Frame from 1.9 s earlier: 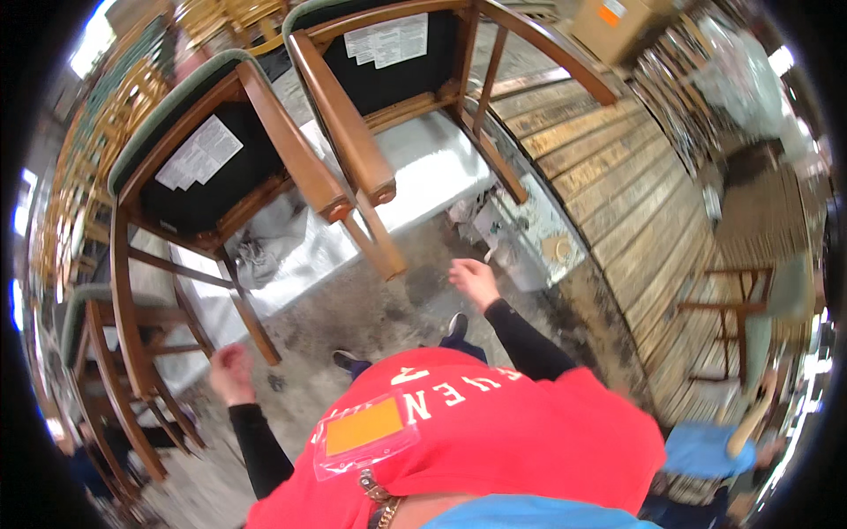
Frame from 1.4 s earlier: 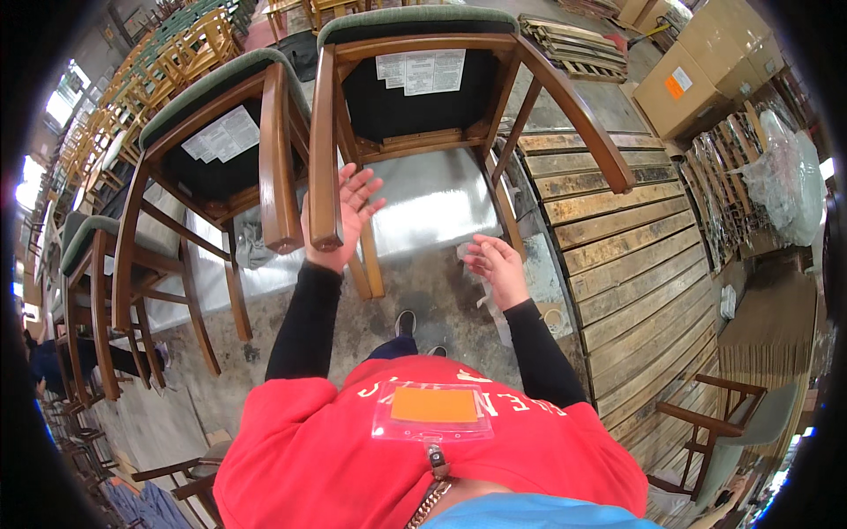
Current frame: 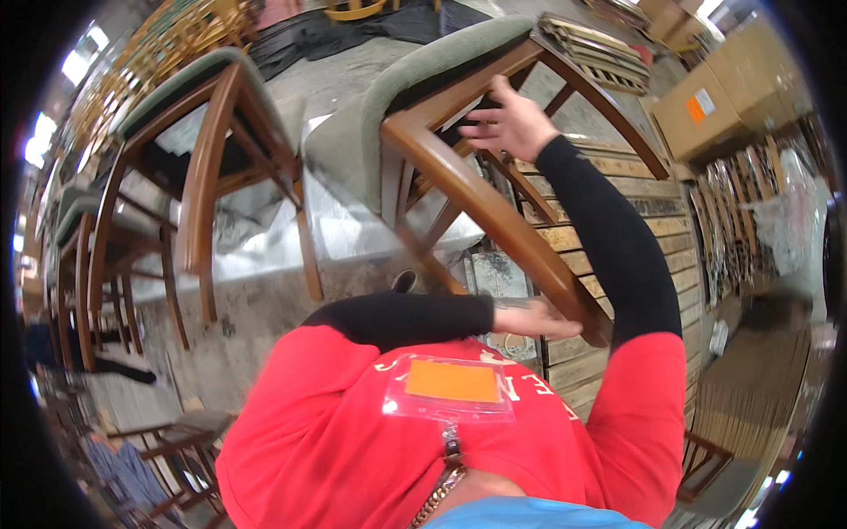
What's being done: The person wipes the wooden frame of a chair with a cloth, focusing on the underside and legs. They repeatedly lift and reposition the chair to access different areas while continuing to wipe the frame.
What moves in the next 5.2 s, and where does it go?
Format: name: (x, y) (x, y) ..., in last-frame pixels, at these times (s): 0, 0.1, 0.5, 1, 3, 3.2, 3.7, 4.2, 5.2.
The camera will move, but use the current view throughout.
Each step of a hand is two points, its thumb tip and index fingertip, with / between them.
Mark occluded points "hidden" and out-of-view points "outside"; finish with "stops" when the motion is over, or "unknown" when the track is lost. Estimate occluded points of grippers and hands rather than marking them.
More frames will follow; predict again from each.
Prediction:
wooden chair with green cushion: (443, 139) (446, 121) (442, 127) (491, 144) (697, 220) stops
wooden chair with green cushion: (199, 152) (199, 152) (199, 152) (199, 152) (199, 152) (199, 152) (219, 152) (220, 157) (369, 111)
left hand: (567, 334)/(552, 330) (499, 311)/(497, 313) (299, 168)/(318, 185) (319, 157)/(334, 159) (323, 338)/(327, 351) (283, 335)/(285, 344) (106, 299)/(103, 297) (103, 293)/(108, 277) (227, 233)/(227, 217)
right hand: (497, 77)/(484, 97) (457, 70)/(445, 88) (451, 92)/(450, 105) (572, 96)/(552, 120) (497, 279)/(496, 290) (434, 200)/(430, 213) (281, 231)/(280, 223) (229, 131)/(217, 153) (544, 125)/(515, 121)

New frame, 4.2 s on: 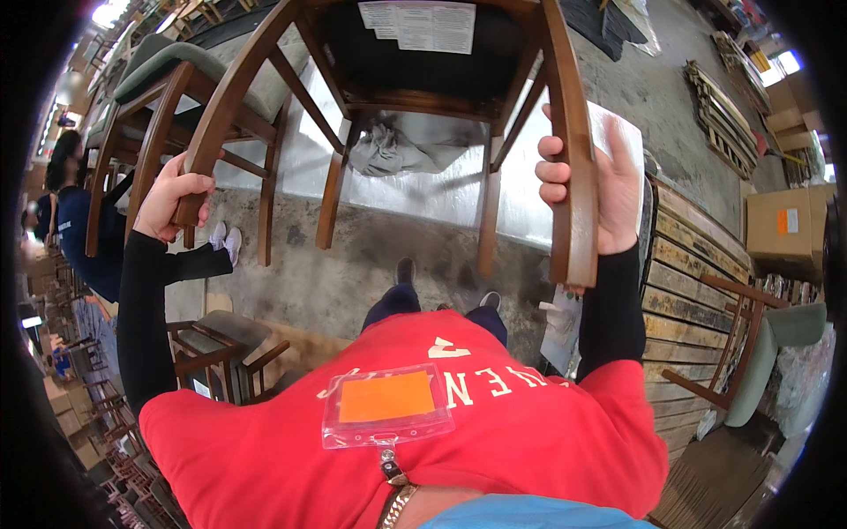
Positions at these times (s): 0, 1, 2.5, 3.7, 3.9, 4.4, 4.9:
wooden chair with green cushion: (417, 66) (611, 126) (629, 130) (626, 158) stops
wooden chair with green cushion: (179, 112) (179, 112) (179, 112) (152, 126) (166, 122) (311, 111) (366, 90)
grey cloth: (386, 149) (386, 149) hidden (257, 179) (342, 175) (530, 228) (431, 236)
left hand: (206, 184)/(219, 158) (578, 244)/(563, 212) (629, 239)/(593, 208) (104, 233)/(107, 213) (113, 236)/(117, 209) (184, 187)/(193, 166) (194, 173)/(204, 150)
right hand: (618, 121)/(546, 107) (749, 270)/(733, 247) (562, 292)/(544, 293) (181, 147)/(185, 148) (228, 137)/(226, 135) (521, 181)/(456, 132) (446, 199)/(427, 195)

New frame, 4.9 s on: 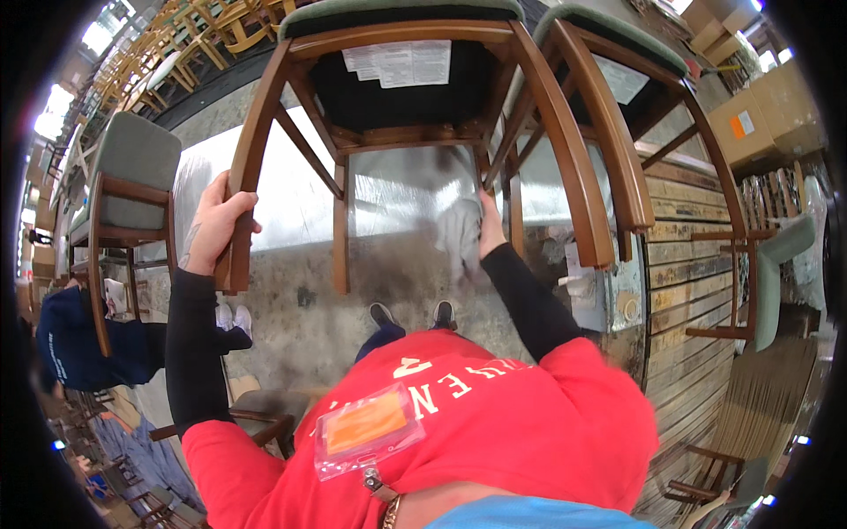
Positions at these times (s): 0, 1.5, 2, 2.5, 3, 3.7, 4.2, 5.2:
wooden chair with green cushion: (404, 99) (405, 84) (405, 84) (405, 84) (405, 84) (394, 86) (388, 83) (406, 88)
grey cloth: (461, 235) (290, 62) (287, 57) (289, 86) (496, 10) (516, 173) (436, 36) (516, 115)
left hand: (252, 196)/(252, 177) (146, 218)/(156, 183) (150, 215)/(161, 163) (196, 234)/(175, 142) (276, 255)/(300, 206) (285, 237)/(281, 237) (287, 263)/(272, 247) (260, 302)/(254, 280)
right hand: (484, 183)/(464, 186) (259, 89)/(280, 73) (253, 77)/(268, 67) (310, 98)/(278, 95) (492, 38)/(518, 8) (593, 216)/(579, 151) (470, 42)/(525, 20) (512, 102)/(538, 100)

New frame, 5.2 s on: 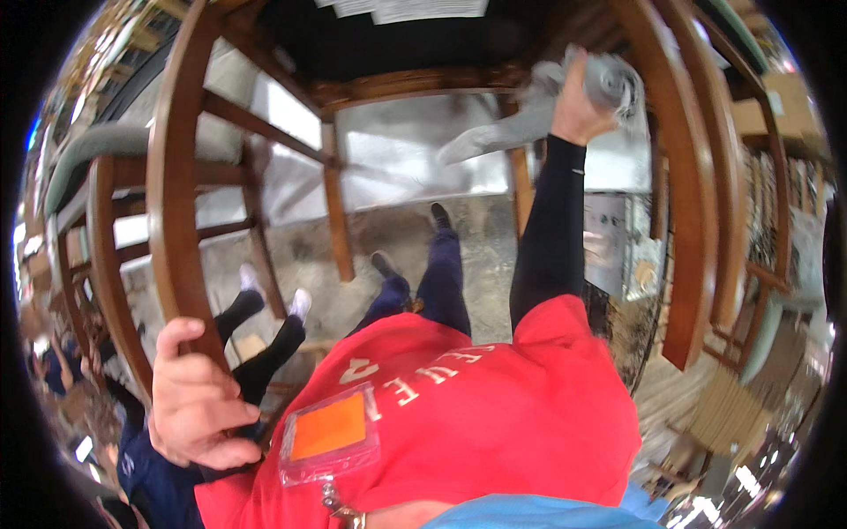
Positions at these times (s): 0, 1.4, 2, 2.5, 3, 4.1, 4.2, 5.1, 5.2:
wooden chair with green cushion: (417, 46) (393, 39) (382, 34) (361, 32) (359, 36) (420, 33) (422, 19) (417, 21) (404, 16)
grey cloth: (582, 95) (316, 170) (277, 65) (347, 91) (347, 105) (450, 97) (526, 91) outside outside
left hand: (264, 455)/(241, 410) (269, 459)/(251, 421) (279, 461)/(258, 421) (276, 462)/(255, 421) (266, 484)/(267, 449) (243, 476)/(230, 427) (244, 474)/(228, 424) (246, 451)/(231, 411) (248, 449)/(234, 414)
right hand: (570, 66)/(603, 68) (297, 156)/(308, 127) (266, 68)/(242, 52) (322, 114)/(305, 104) (318, 124)/(298, 110) (447, 68)/(433, 73) (518, 68)/(510, 73) outside outside

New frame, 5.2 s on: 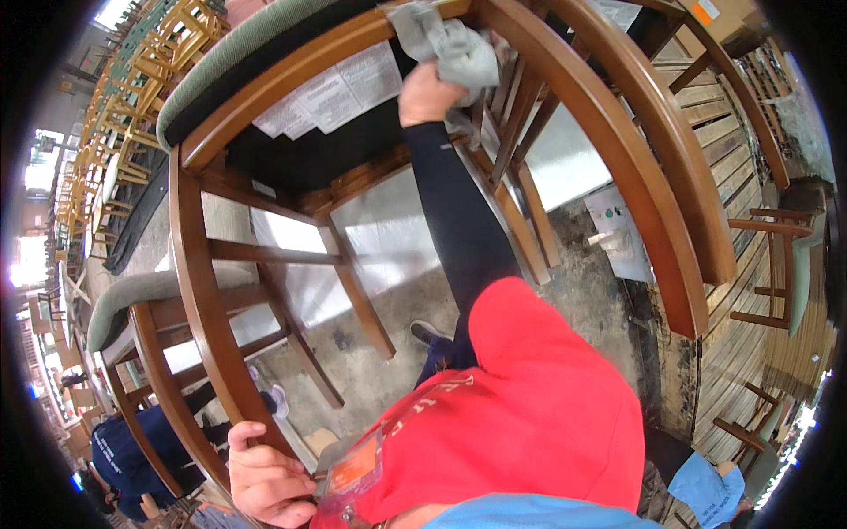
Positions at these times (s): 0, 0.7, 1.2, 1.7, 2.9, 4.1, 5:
wooden chair with green cushion: (337, 132) (330, 131) (291, 149) (285, 151) (317, 155) (353, 132) (339, 144)
grey cloth: (450, 48) (313, 82) (223, 143) (157, 210) (457, 149) (451, 142) (446, 146)
left hand: (318, 512)/(303, 488) (330, 510)/(315, 492) (338, 509)/(321, 488) (338, 509)/(323, 479) (326, 509)/(330, 507) outside/(317, 500) (332, 528)/(315, 493)
right hand: (430, 43)/(441, 29) (283, 109)/(290, 47) (220, 169)/(191, 141) (163, 232)/(172, 197) (440, 169)/(457, 148) (445, 150)/(439, 121) (444, 152)/(450, 131)

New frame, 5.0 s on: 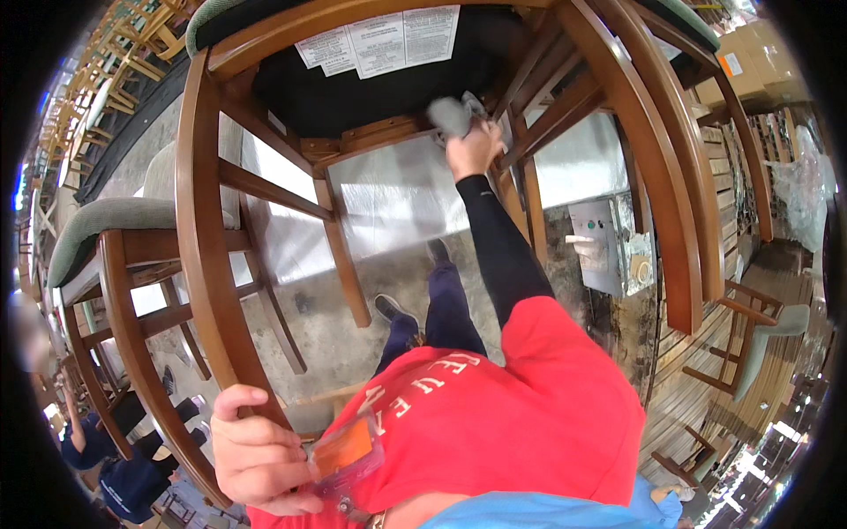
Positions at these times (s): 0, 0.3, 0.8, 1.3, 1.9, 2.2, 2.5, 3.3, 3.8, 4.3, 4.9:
wooden chair with green cushion: (384, 86) (388, 85) (384, 80) (381, 82) (388, 66) (368, 73) (354, 79) (339, 72) (326, 79) (299, 88) (285, 132)
grey cloth: (461, 119) (445, 49) (494, 7) (479, 18) (442, 30) (353, 46) (278, 86) (277, 122) (294, 116) (307, 130) (391, 194)
left hand: (326, 511)/(304, 472) (326, 496)/(302, 455) (325, 490)/(300, 454) (329, 486)/(303, 454) (334, 493)/(312, 460) (339, 494)/(314, 463) (335, 490)/(312, 462) (344, 496)/(317, 467) (342, 503)/(322, 466) (340, 496)/(314, 468) (339, 494)/(311, 464)
right hand: (458, 124)/(468, 105) (514, 50)/(503, 28) (531, 31)/(519, 2) (505, 7)/outside (418, 10)/(407, 3) (319, 29)/(316, 23) (248, 96)/(253, 91) (253, 109)/(241, 86) (277, 102)/(282, 77) (300, 116)/(295, 118) (409, 186)/(424, 197)

